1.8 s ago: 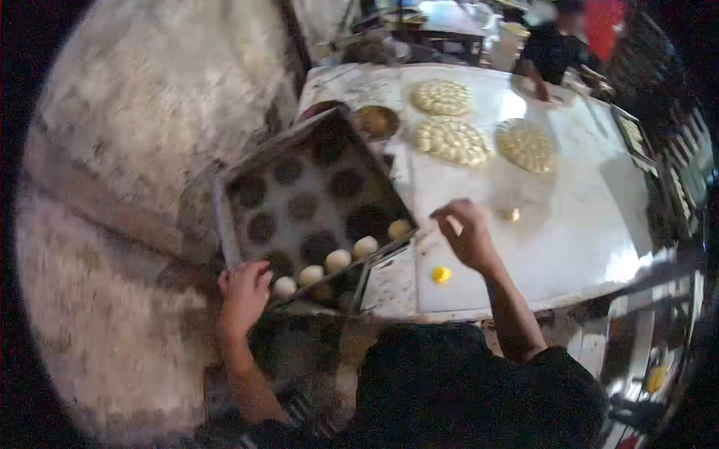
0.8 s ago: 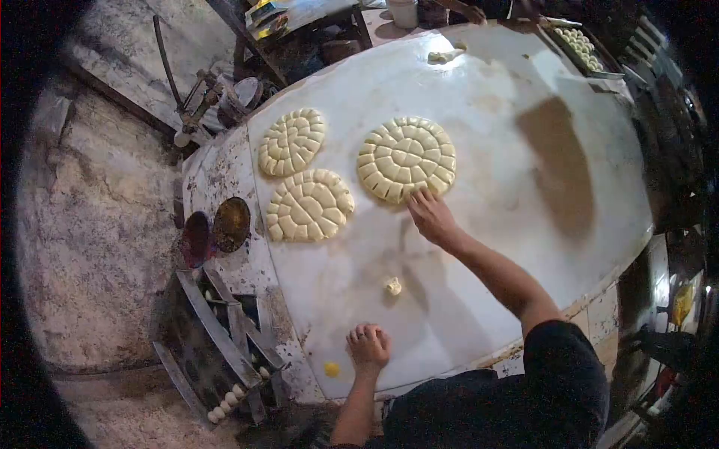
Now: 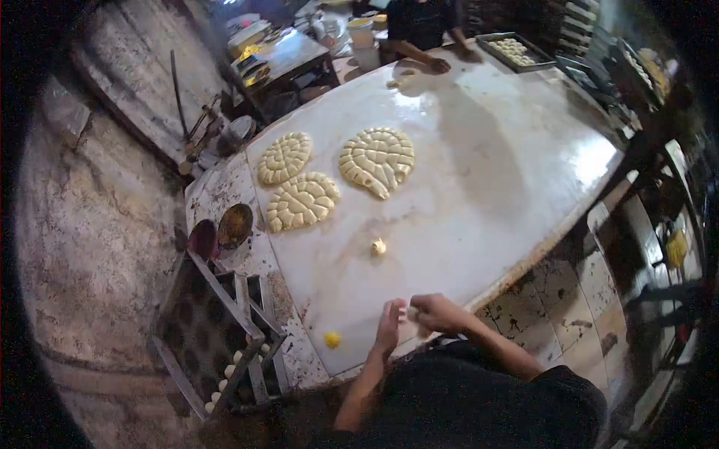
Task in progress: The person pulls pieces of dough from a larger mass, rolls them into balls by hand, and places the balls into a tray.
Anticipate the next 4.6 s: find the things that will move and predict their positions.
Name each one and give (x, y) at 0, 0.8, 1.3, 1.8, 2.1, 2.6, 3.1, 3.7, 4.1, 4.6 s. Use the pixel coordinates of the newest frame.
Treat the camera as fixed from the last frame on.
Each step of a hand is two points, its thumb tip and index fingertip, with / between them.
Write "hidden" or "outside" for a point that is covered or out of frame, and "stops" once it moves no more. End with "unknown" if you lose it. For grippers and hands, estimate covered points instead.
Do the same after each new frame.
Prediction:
small dough lump: (379, 247) (379, 247) (379, 247) (379, 247) (379, 247) (379, 247) (379, 247) (375, 249) (376, 264) (382, 276)
dough ball: (413, 314) (428, 361) hidden hidden hidden hidden hidden hidden hidden hidden
left hand: (397, 308)/(400, 305) (347, 344)/(344, 338) (386, 305)/(376, 306) (408, 303)/(402, 303) (390, 280)/(386, 282) (396, 284)/(393, 283) (402, 294)/(398, 293) (363, 336)/(361, 333) (372, 304)/(364, 282) (383, 303)/(375, 282)
right hand: (410, 311)/(414, 308) (429, 375)/(426, 364) (473, 271)/(478, 265) (459, 289)/(456, 280) (432, 256)/(433, 249) (430, 262)/(429, 256) (447, 260)/(443, 249) (381, 246)/(375, 239) (380, 271)/(379, 267) (420, 316)/(420, 312)

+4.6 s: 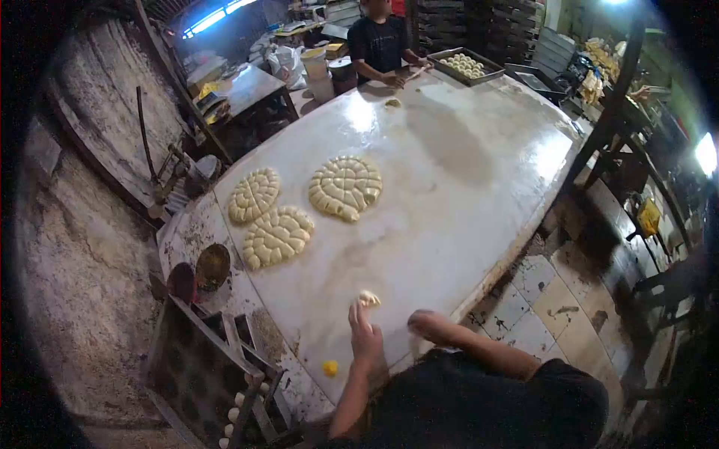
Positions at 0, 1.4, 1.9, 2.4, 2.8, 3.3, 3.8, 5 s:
dough ball: hidden hidden (303, 322) (231, 363) stops
dough ball: hidden (387, 339) (320, 413) (257, 448) (227, 376) stops
dough ball: hidden hidden hidden hidden hidden hidden (297, 211) (416, 380)
left hand: (375, 324)/(363, 304) (393, 341)/(387, 334) (324, 416)/(327, 404) (260, 448)/(254, 436) (232, 380)/(223, 370) (331, 312)/(323, 300) (349, 312)/(339, 300) (402, 379)/(402, 380)
right hand: (413, 329)/(412, 326) (430, 269)/(431, 266) (286, 341)/(283, 334) (220, 376)/(208, 371) (399, 299)/(398, 292) (407, 297)/(404, 291) (298, 216)/(302, 210) (409, 373)/(408, 362)

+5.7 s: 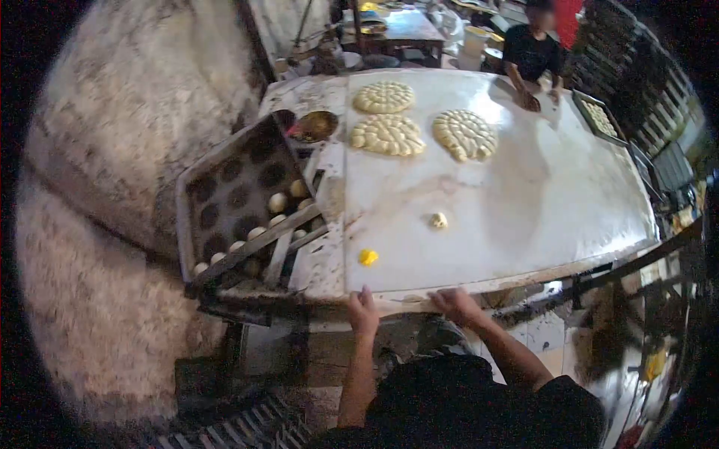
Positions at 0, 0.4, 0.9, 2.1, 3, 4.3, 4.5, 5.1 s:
dough ball: (377, 303) (422, 255) hidden hidden hidden hidden hidden (424, 273)
left hand: (367, 286)/(366, 293) (420, 242)/(411, 240) (415, 246)/(409, 242) (440, 260)/(437, 255) (410, 260)/(410, 258) (435, 263)/(431, 258) (422, 243)/(419, 240) (427, 275)/(425, 267)
right hand: (432, 294)/(437, 301) (506, 242)/(508, 234) (496, 233)/(495, 225) (490, 252)/(489, 240) (447, 228)/(449, 215) (482, 257)/(480, 247) (501, 227)/(503, 219) (493, 238)/(496, 235)

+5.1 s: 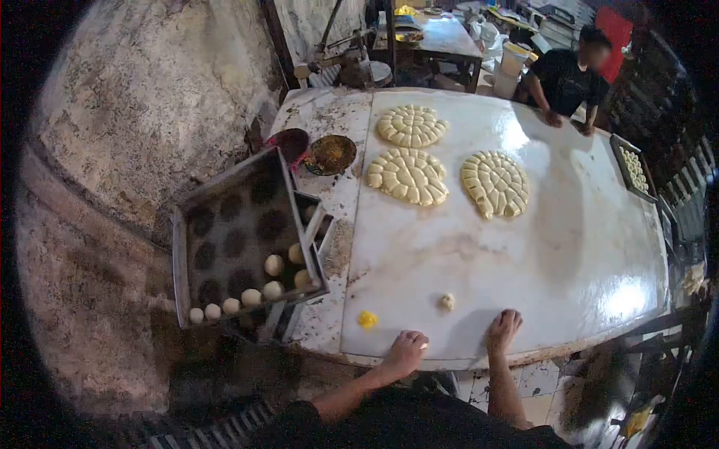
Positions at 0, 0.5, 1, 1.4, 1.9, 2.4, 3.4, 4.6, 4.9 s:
dough ball: hidden (339, 277) (282, 274) (250, 271) stops
dough ball: (422, 346) (300, 369) (205, 329) (228, 278) stops
dough ball: hidden hidden hidden hidden hidden (370, 174) (390, 324) hidden hidden
left hand: (425, 349)/(424, 341) (301, 374)/(309, 364) (206, 334)/(204, 318) (229, 281)/(227, 266) (420, 293)/(418, 284) (368, 174)/(363, 174) (383, 305)/(386, 301) (427, 336)/(421, 331) (453, 321)/(447, 318)
right hand: (502, 316)/(506, 313) (327, 285)/(327, 272) (238, 277)/(225, 260) (473, 309)/(475, 301) (468, 264)/(468, 260) (457, 255)/(462, 244) (420, 313)/(420, 307) (512, 338)/(517, 333) (499, 312)/(502, 304)

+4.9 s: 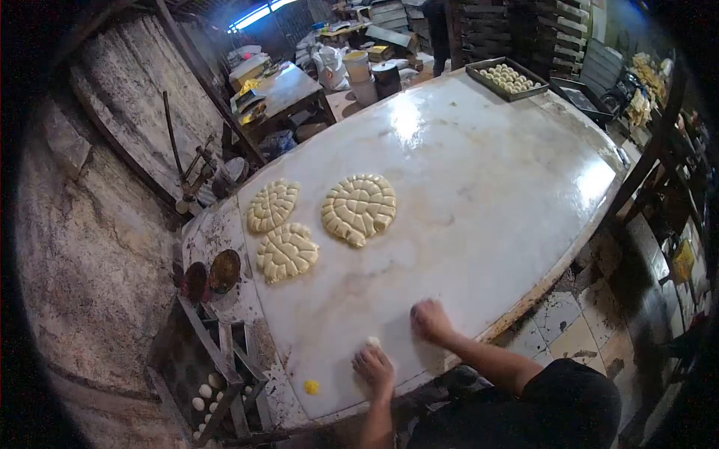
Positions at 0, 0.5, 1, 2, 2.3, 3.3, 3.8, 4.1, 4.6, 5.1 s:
dough ball: hidden hidden hidden hidden hidden (185, 441) (181, 419) (188, 413) stops
left hand: (376, 354)/(371, 353) (376, 362)/(372, 363) (375, 371)/(371, 371) (376, 381)/(372, 379) (369, 364)/(363, 363) (185, 442)/(182, 437) (185, 417)/(178, 408) (262, 446)/(281, 440) (341, 368)/(342, 359) (286, 294)/(288, 295)
right hand: (420, 320)/(420, 312) (423, 328)/(420, 320) (431, 340)/(422, 329) (433, 340)/(427, 334) (418, 322)/(419, 318) (194, 415)/(187, 406) (289, 330)/(294, 319) (420, 386)/(422, 383) (416, 351)/(417, 334) (423, 347)/(421, 326)

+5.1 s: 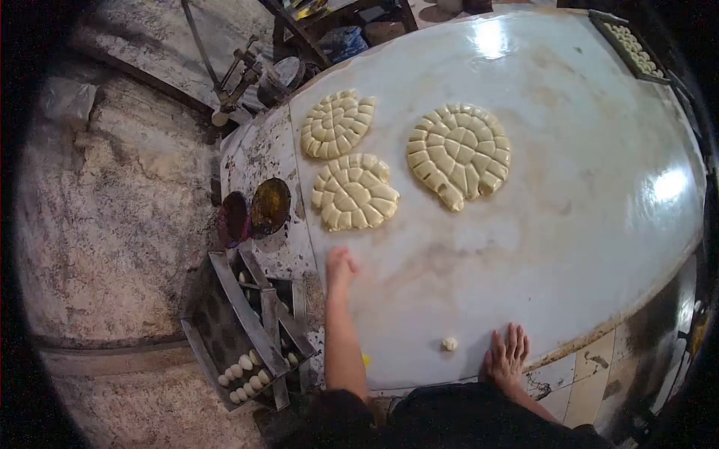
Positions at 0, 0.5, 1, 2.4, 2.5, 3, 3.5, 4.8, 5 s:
dough piece: (330, 222) (328, 211) (351, 289) outside outside (413, 445) (369, 362) hidden hidden
dough piece: hidden hidden hidden hidden hidden (465, 421) (536, 340) hidden hidden
left hand: (348, 252)/(350, 251) (318, 204)/(317, 213) (348, 285)/(350, 285) outside/(349, 443) outside/(359, 439) (408, 438)/(415, 435) (366, 356)/(372, 352) (409, 351)/(405, 348) (433, 354)/(429, 352)
right hand: (492, 353)/(499, 332) (492, 354)/(499, 332) (490, 356)/(499, 335) outside/(351, 448) outside/(358, 444) (472, 409)/(478, 407) (548, 329)/(547, 332) (507, 311)/(506, 307) (479, 330)/(478, 321)

